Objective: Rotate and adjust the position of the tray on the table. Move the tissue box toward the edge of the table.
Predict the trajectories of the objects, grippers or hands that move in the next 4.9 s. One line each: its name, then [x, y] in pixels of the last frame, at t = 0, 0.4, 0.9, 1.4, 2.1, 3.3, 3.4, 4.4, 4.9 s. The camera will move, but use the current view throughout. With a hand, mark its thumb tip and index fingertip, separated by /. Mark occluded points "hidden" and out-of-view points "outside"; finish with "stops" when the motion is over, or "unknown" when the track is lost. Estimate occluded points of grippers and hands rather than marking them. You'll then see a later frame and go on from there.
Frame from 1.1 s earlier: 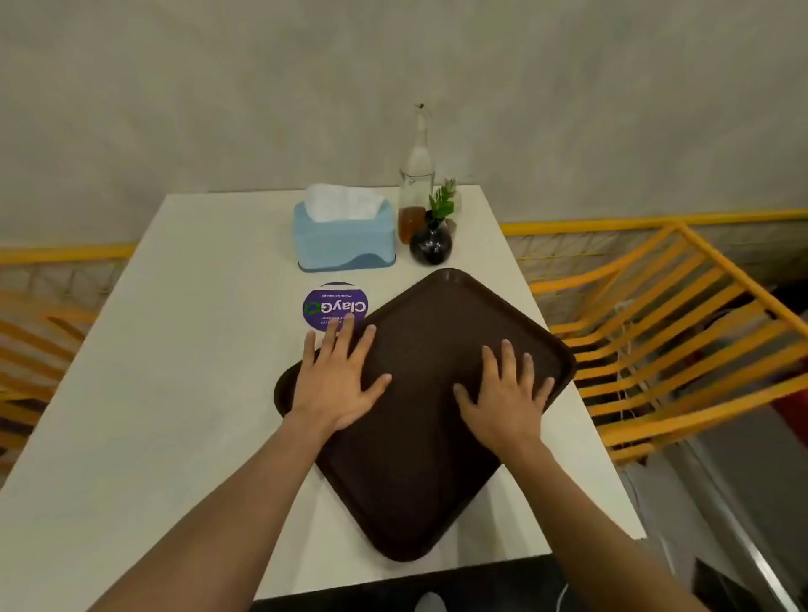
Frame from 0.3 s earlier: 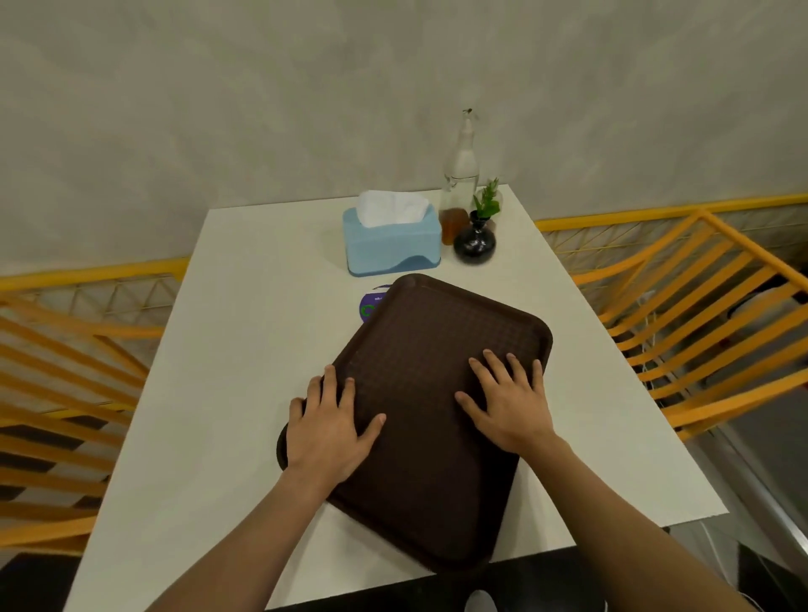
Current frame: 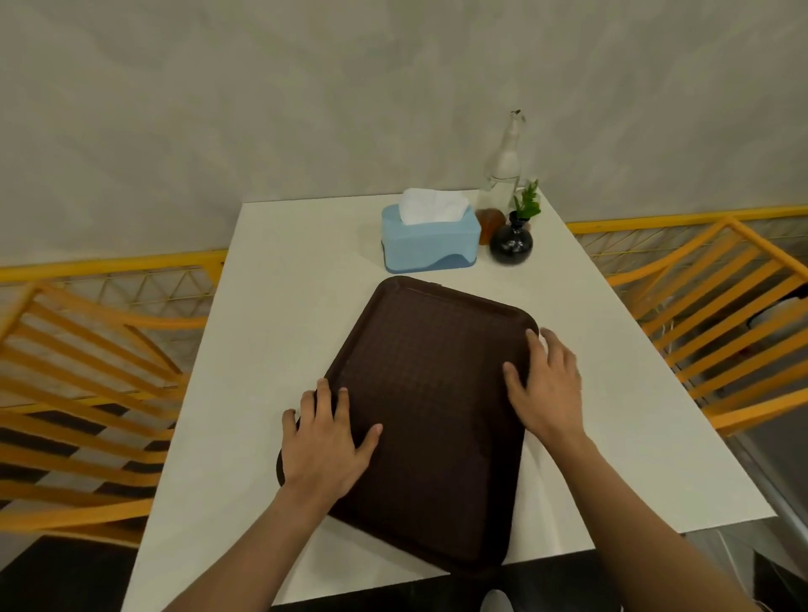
brown plastic tray: [420, 414] [400, 412] [362, 410] [316, 398] [317, 397] [308, 382] stops
light blue tissue box: [431, 235] [431, 235] [431, 235] [431, 235] [431, 235] [431, 235] [431, 235] [431, 231] [395, 229]
left hand: [375, 424]/[338, 397] [339, 421]/[312, 370] [286, 428]/[262, 387] [240, 422]/[193, 379] [233, 422]/[191, 379] [283, 351]/[254, 306] [313, 324]/[285, 280] [422, 239]/[398, 221] [381, 236]/[360, 223]
right hand: [508, 363]/[532, 335] [469, 405]/[499, 377] [428, 378]/[446, 348] [373, 356]/[394, 323] [366, 390]/[393, 351] [415, 332]/[434, 307] [430, 315]/[450, 292] [459, 238]/[473, 215] [425, 232]/[437, 215]

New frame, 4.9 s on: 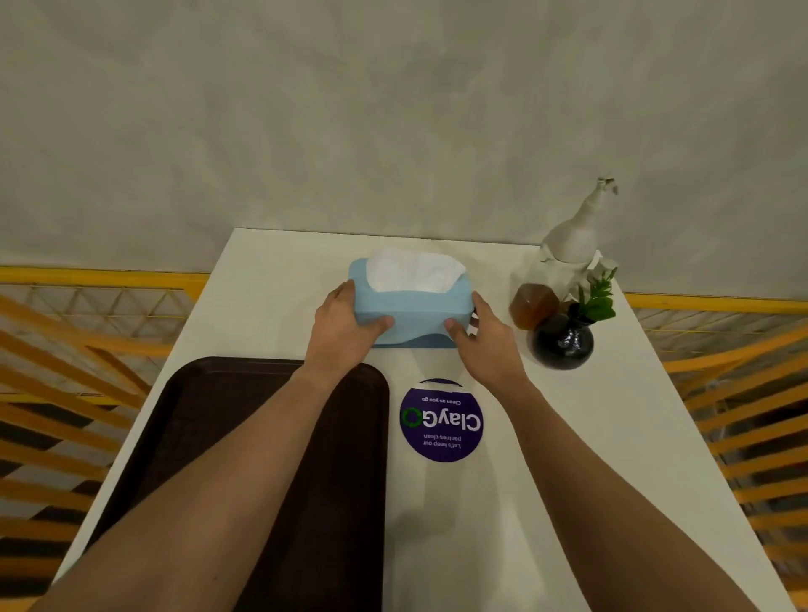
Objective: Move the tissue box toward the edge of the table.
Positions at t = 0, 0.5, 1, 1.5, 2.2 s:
light blue tissue box: [412, 299] [301, 287] [244, 289] [253, 252] [267, 225]
left hand: [390, 316]/[366, 292] [271, 301]/[246, 270] [216, 309]/[188, 266] [232, 268]/[203, 229] [249, 247]/[222, 223]
right hand: [450, 316]/[469, 291] [339, 302]/[363, 280] [277, 309]/[317, 283] [287, 272]/[315, 249] [296, 254]/[322, 225]

